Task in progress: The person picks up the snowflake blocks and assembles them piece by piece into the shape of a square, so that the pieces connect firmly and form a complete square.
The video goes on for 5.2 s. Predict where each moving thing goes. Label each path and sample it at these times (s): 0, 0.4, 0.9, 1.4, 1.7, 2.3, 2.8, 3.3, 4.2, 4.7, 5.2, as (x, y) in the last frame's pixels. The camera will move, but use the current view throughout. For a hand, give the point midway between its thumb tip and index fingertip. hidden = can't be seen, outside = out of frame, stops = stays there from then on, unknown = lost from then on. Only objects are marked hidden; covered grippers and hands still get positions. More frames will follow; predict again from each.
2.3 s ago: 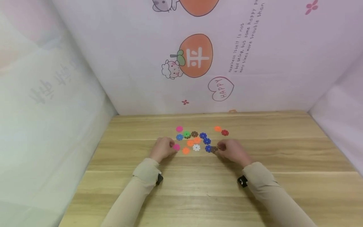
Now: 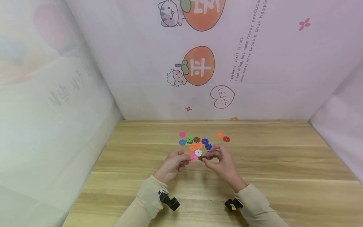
brown snowflake block: (201, 158) (201, 159) (200, 159) (199, 159) (198, 157) (199, 160) (198, 159) (195, 158) (193, 157) (195, 158) (196, 159)
dark blue snowflake block: (210, 152) (210, 152) (210, 152) (210, 152) (210, 152) (210, 152) (210, 152) (210, 152) (212, 155) (208, 158) (204, 159)
left hand: (190, 157) (193, 157) (195, 158) (198, 158) (194, 156) (195, 160) (195, 158) (192, 157) (190, 157) (192, 157) (193, 158)
right hand: (210, 157) (208, 159) (206, 159) (205, 159) (209, 159) (206, 161) (213, 159) (219, 154) (214, 157) (212, 157) (210, 157)

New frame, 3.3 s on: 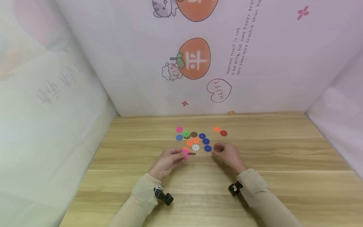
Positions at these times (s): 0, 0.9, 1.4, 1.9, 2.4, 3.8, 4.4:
pink snowflake block: (185, 154) (183, 155) (185, 154) (186, 155) (187, 156) (180, 154) (177, 155)
brown snowflake block: (192, 154) (190, 153) (193, 154) (193, 155) (194, 155) (186, 153) (183, 153)
dark blue snowflake block: (208, 148) (209, 150) (205, 154) (201, 155) (199, 154) (192, 152) (188, 151)
left hand: (189, 153) (187, 153) (189, 153) (190, 154) (190, 155) (184, 153) (181, 154)
right hand: (217, 150) (212, 152) (210, 152) (207, 152) (205, 153) (216, 144) (207, 141)

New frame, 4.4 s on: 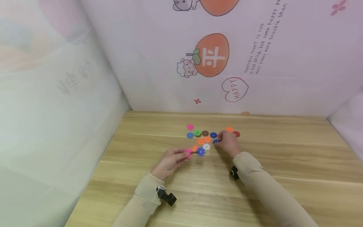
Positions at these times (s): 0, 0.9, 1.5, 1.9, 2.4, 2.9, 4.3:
pink snowflake block: (188, 154) (194, 155) (195, 155) (194, 155) (195, 155) (201, 163) (191, 167)
brown snowflake block: (195, 153) (200, 153) (201, 154) (200, 155) (201, 154) (206, 158) (195, 161)
dark blue snowflake block: (201, 151) (207, 153) (208, 154) (207, 154) (208, 152) (211, 154) (199, 155)
dark blue snowflake block: (216, 141) (220, 153) (215, 153) (214, 153) (214, 150) (217, 151) (201, 150)
left hand: (192, 153) (198, 153) (199, 154) (198, 154) (200, 155) (207, 162) (206, 152)
right hand: (220, 141) (223, 152) (219, 154) (216, 153) (218, 150) (220, 151) (217, 143)

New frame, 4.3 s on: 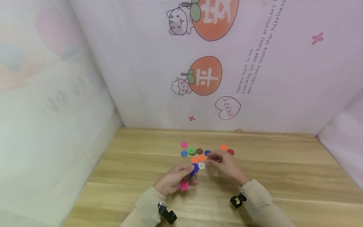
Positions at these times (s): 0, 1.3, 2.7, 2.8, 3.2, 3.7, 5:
pink snowflake block: (184, 185) (190, 189) (191, 192) (191, 193) (190, 189) (191, 190) (193, 193)
brown snowflake block: (189, 179) (191, 182) (192, 186) (193, 187) (191, 183) (191, 183) (192, 187)
dark blue snowflake block: (207, 153) (206, 156) (196, 165) (195, 165) (192, 161) (190, 162) (192, 165)
right hand: (211, 159) (210, 157) (198, 162) (198, 162) (204, 160) (205, 164) (206, 169)

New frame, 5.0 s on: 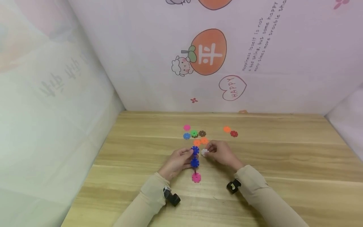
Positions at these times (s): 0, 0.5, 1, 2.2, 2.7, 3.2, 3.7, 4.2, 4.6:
pink snowflake block: (196, 178) (195, 180) (197, 181) (197, 183) stops
dark blue snowflake block: (195, 157) (194, 159) (196, 159) (196, 162) (194, 162) (191, 162) stops
dark blue snowflake block: (195, 151) (196, 152) (195, 153) (196, 155) (194, 155) (191, 155) stops
white snowflake block: (205, 152) (204, 153) (204, 154) (202, 155) (200, 155) (197, 155) stops
orange snowflake block: hidden (192, 149) (192, 149) (192, 149) (192, 149) (192, 149) (192, 149) (204, 152) (208, 153)
left hand: (198, 151) (199, 153) (199, 155) (199, 157) (198, 157) (194, 158) stops
right hand: (209, 153) (208, 154) (209, 155) (206, 157) (205, 157) (201, 150) (196, 150) (206, 153) (211, 153)

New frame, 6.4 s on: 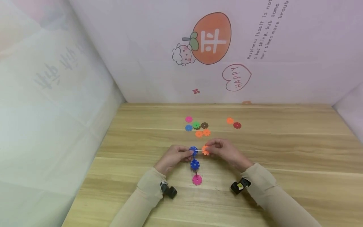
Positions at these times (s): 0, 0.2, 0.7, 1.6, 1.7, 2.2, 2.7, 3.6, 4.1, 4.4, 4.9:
orange snowflake block: (206, 132) (206, 132) (206, 132) (212, 137) (213, 139) (215, 148) (213, 149) stops
right hand: (210, 148) (213, 145) (214, 136) (214, 139) (216, 140) (218, 149) (217, 152) (215, 153) (215, 152) (226, 146) (224, 154)

